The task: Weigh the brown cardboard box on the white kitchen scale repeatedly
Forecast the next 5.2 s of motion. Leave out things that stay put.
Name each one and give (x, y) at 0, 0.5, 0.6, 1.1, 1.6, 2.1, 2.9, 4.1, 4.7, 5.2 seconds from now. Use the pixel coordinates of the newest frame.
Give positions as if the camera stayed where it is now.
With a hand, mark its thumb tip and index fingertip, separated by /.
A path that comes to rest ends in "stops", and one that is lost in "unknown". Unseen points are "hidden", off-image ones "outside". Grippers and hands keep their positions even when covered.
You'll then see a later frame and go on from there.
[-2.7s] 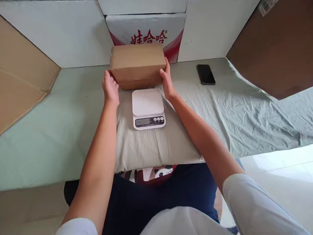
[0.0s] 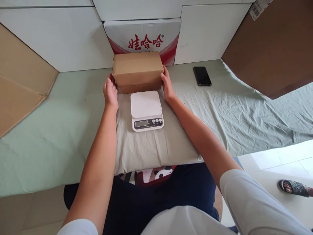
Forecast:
small brown cardboard box: (138, 72) (138, 72) (138, 72) (138, 72) (136, 70) (131, 56) (143, 90) stops
left hand: (107, 77)/(118, 72) (109, 79)/(116, 71) (109, 77)/(117, 72) (113, 78)/(119, 76) (107, 77)/(117, 75) (90, 73)/(104, 63) (111, 116)/(118, 99) (104, 116)/(105, 94) (104, 113)/(109, 93) (105, 113)/(113, 94)
right hand: (162, 73)/(159, 63) (161, 73)/(158, 62) (161, 72)/(158, 62) (161, 72)/(156, 61) (158, 68)/(157, 57) (158, 60)/(161, 38) (168, 101)/(173, 80) (176, 100)/(178, 78) (174, 98)/(174, 82) (173, 98)/(169, 85)

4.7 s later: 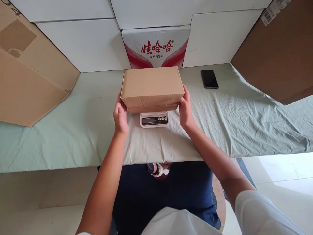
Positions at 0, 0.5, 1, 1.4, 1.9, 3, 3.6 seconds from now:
left hand: (118, 109)/(122, 91) (118, 108)/(126, 93) (118, 109)/(123, 92) (117, 108)/(124, 93) (119, 109)/(129, 94) (120, 107)/(130, 96) (122, 107)/(131, 97)
right hand: (180, 99)/(181, 84) (179, 98)/(176, 87) (180, 98)/(175, 89) (180, 97)/(175, 88) (182, 97)/(178, 86) stops

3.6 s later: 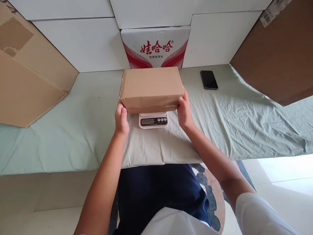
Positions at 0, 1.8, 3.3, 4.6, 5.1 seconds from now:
small brown cardboard box: (152, 90) (149, 74) (148, 70) (152, 90) (151, 89)
left hand: (121, 108)/(130, 97) (117, 74)/(123, 72) (117, 71)/(132, 74) (120, 108)/(128, 93) (92, 107)/(102, 88)
right hand: (178, 97)/(176, 84) (178, 68)/(178, 60) (170, 66)/(166, 60) (181, 93)/(176, 79) (197, 88)/(196, 72)

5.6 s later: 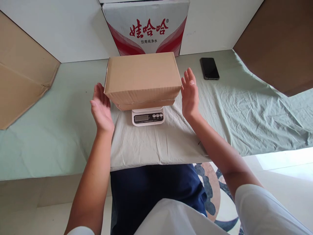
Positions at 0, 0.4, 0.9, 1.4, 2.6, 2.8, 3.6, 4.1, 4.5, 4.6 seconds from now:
small brown cardboard box: (143, 81) (143, 81) (143, 81) (142, 81) (141, 50) (143, 60) (142, 63) stops
left hand: (90, 102)/(98, 84) (92, 102)/(100, 84) (97, 103)/(109, 87) (102, 105)/(116, 89) (104, 56)/(119, 59) (112, 64)/(124, 65) (108, 65)/(117, 63) (109, 64)/(122, 64) (112, 66)/(124, 66) (112, 66)/(125, 67)
right hand: (190, 82)/(185, 65) (187, 82)/(182, 68) (185, 84)/(179, 70) (176, 87)/(172, 70) (165, 52)/(162, 36) (164, 58)/(163, 46) (166, 63)/(166, 52) (166, 61)/(167, 53) (163, 63)/(162, 53) unknown

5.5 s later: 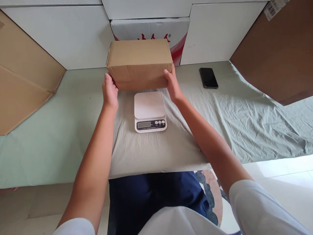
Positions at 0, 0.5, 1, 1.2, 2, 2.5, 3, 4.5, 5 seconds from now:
small brown cardboard box: (140, 65) (140, 89) (145, 90) (145, 91) (145, 91) (145, 91) (145, 91) (141, 68) (144, 68)
left hand: (102, 69)/(118, 69) (102, 116)/(121, 102) (103, 116)/(126, 104) (100, 117)/(126, 103) (89, 123)/(110, 93) (89, 120)/(111, 93) (92, 120)/(113, 94) (85, 93)/(116, 81) (115, 75)/(126, 73)
right hand: (165, 67)/(163, 54) (171, 106)/(172, 82) (172, 104)/(173, 83) (171, 105)/(173, 84) (192, 95)/(188, 77) (189, 95)/(185, 79) (186, 96)/(181, 81) (177, 78)/(172, 58) (164, 69)/(159, 62)

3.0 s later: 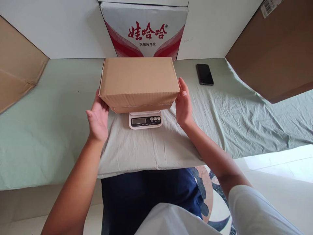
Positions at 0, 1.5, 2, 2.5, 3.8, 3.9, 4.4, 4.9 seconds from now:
small brown cardboard box: (139, 85) (135, 59) (139, 61) (139, 64) (139, 65) (139, 65) (140, 64) (137, 53)
left hand: (80, 116)/(104, 87) (71, 84)/(108, 73) (106, 67)/(119, 65) (99, 65)/(113, 64) (105, 63)/(121, 66) (105, 62)/(121, 66) (107, 63)/(122, 66) (97, 56)/(113, 57)
right hand: (182, 92)/(178, 76) (175, 72)/(169, 50) (160, 62)/(155, 55) (167, 62)/(166, 56) (165, 64)/(160, 61) unknown

